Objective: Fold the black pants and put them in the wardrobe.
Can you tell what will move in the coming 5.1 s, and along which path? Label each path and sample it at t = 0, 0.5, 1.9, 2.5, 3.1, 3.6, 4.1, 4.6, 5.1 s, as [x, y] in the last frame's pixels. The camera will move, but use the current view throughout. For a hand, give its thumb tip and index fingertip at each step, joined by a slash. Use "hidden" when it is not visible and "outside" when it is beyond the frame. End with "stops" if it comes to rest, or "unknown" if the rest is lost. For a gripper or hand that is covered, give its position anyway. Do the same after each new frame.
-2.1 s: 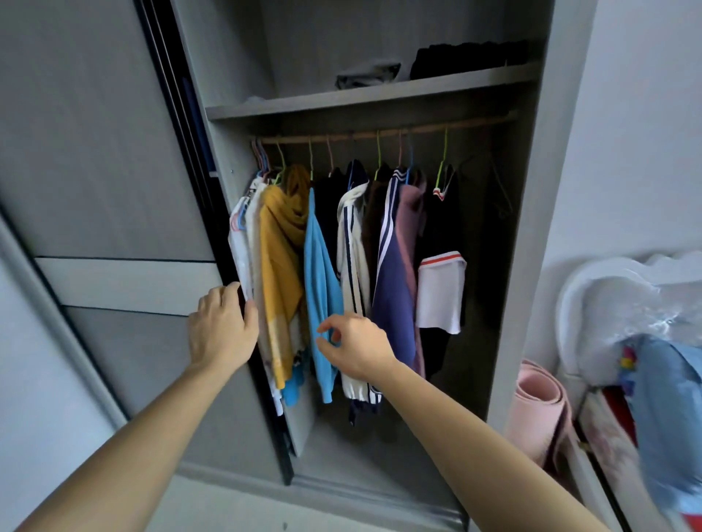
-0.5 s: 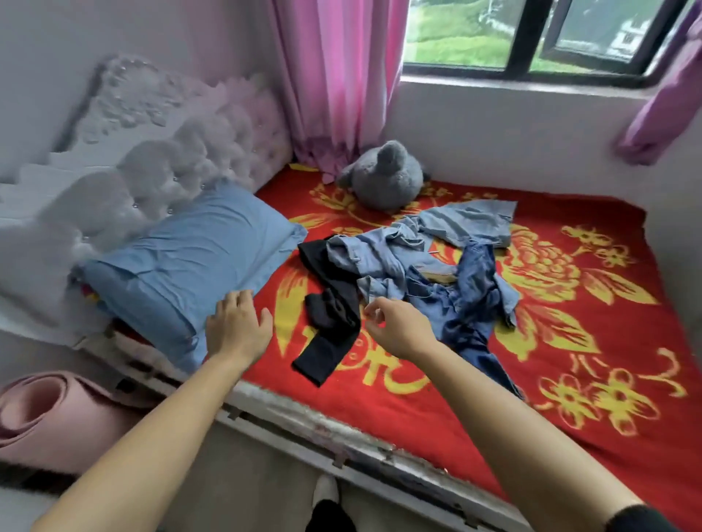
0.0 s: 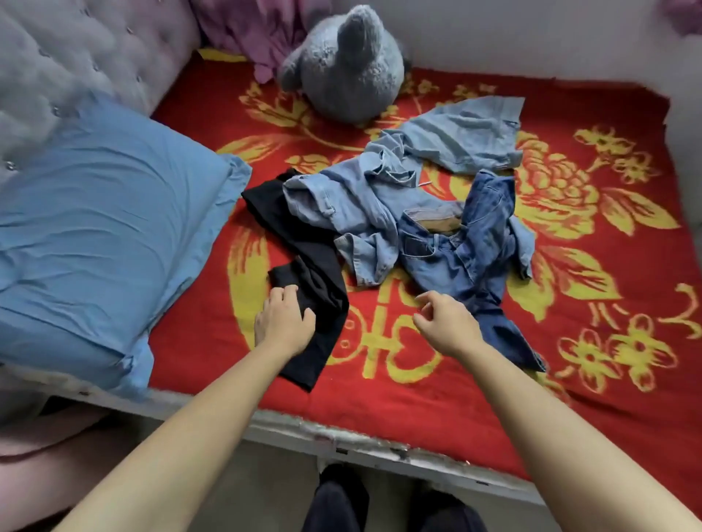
black pants: [310, 269] [310, 269] [344, 330] [355, 343] [342, 368] [335, 357] [422, 243] outside outside
left hand: [307, 308]/[293, 287] [294, 293]/[275, 303] [320, 344]/[324, 336] [313, 324]/[306, 331] [288, 344]/[277, 358] [263, 341]/[263, 338] [330, 144]/[333, 147] outside unknown
right hand: [414, 314]/[416, 301] [340, 300]/[359, 286] [371, 317]/[381, 309] [421, 383]/[417, 382] [365, 359]/[365, 361] [350, 299]/[354, 301] [601, 157]/[606, 168] unknown

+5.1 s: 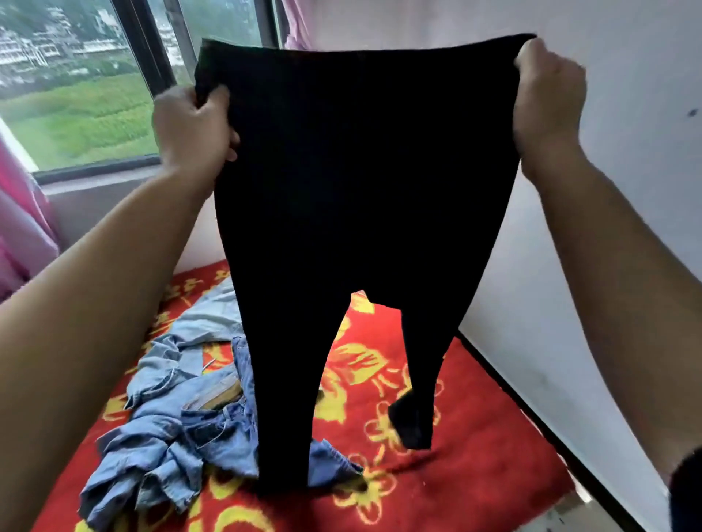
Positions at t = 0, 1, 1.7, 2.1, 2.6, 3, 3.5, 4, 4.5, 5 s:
black pants: [356, 225] [389, 161] outside outside outside outside outside outside outside outside
left hand: [223, 89]/[231, 112] [223, 109]/[232, 91] outside outside outside outside outside outside outside outside
right hand: [522, 56]/[535, 87] [565, 101]/[543, 92] outside outside outside outside outside [413, 528]/[412, 531] [354, 514]/[347, 516] outside/[283, 511]

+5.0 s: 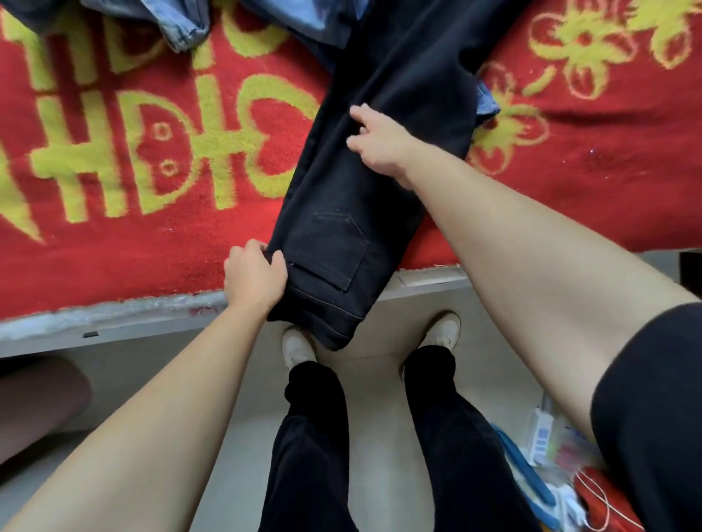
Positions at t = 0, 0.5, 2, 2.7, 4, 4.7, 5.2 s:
black pants: [367, 181] [405, 105] [437, 5] [432, 12] [401, 108] [387, 101] [345, 171]
left hand: [273, 251]/[264, 250] [350, 109]/[337, 90] outside outside [395, 60]/[375, 61] [346, 50]/[354, 54] [243, 64]/[289, 115]
right hand: [350, 141]/[349, 113] [495, 53]/[500, 34] unknown

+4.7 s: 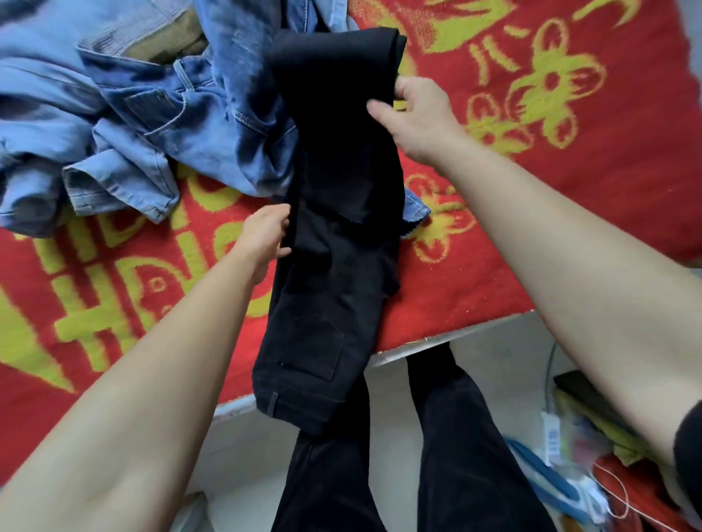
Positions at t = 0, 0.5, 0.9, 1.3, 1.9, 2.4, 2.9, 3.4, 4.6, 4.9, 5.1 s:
black pants: [335, 236] [313, 304] [323, 305] [323, 305] [319, 313] [336, 299] [332, 296] [333, 304] [347, 252] [346, 279] [341, 322]
left hand: [292, 212]/[300, 209] [213, 247]/[258, 261] [293, 310]/[291, 311] [298, 323]/[272, 322] [288, 279]/[280, 270] [311, 266]/[292, 256] [295, 335]/[297, 348] [291, 347]/[303, 339] [331, 233]/[286, 242] [332, 261]/[314, 281] [319, 314]/[309, 335]
right hand: [372, 106]/[369, 102] [352, 297]/[327, 288] [375, 318]/[368, 304] [354, 341]/[369, 319] [346, 275]/[359, 290] [389, 269]/[414, 257] [364, 394]/[337, 366] [366, 386]/[352, 341] [374, 238]/[407, 256] [375, 257]/[404, 269] [369, 294]/[398, 294]

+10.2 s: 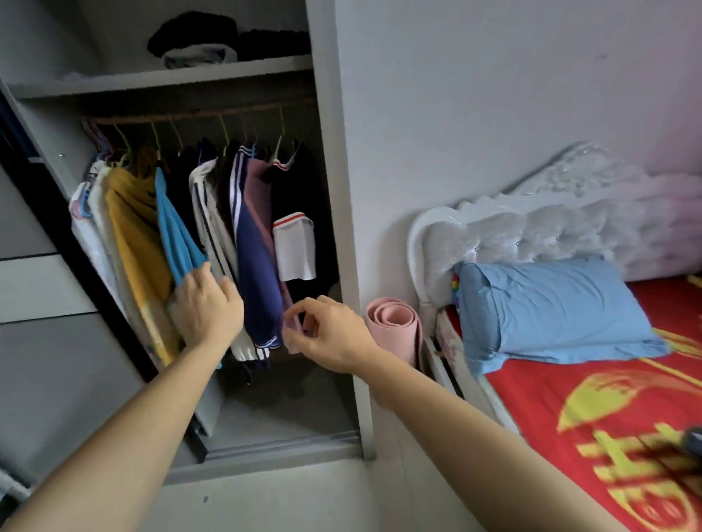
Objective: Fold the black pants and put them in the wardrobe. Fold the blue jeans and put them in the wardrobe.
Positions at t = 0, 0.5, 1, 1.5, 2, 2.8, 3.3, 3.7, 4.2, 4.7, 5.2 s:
left hand: [221, 279]/[202, 269] [586, 307]/[566, 290] outside outside outside outside outside outside outside outside outside
right hand: [284, 332]/[286, 314] [697, 398]/[693, 382] outside outside outside outside outside outside outside outside unknown

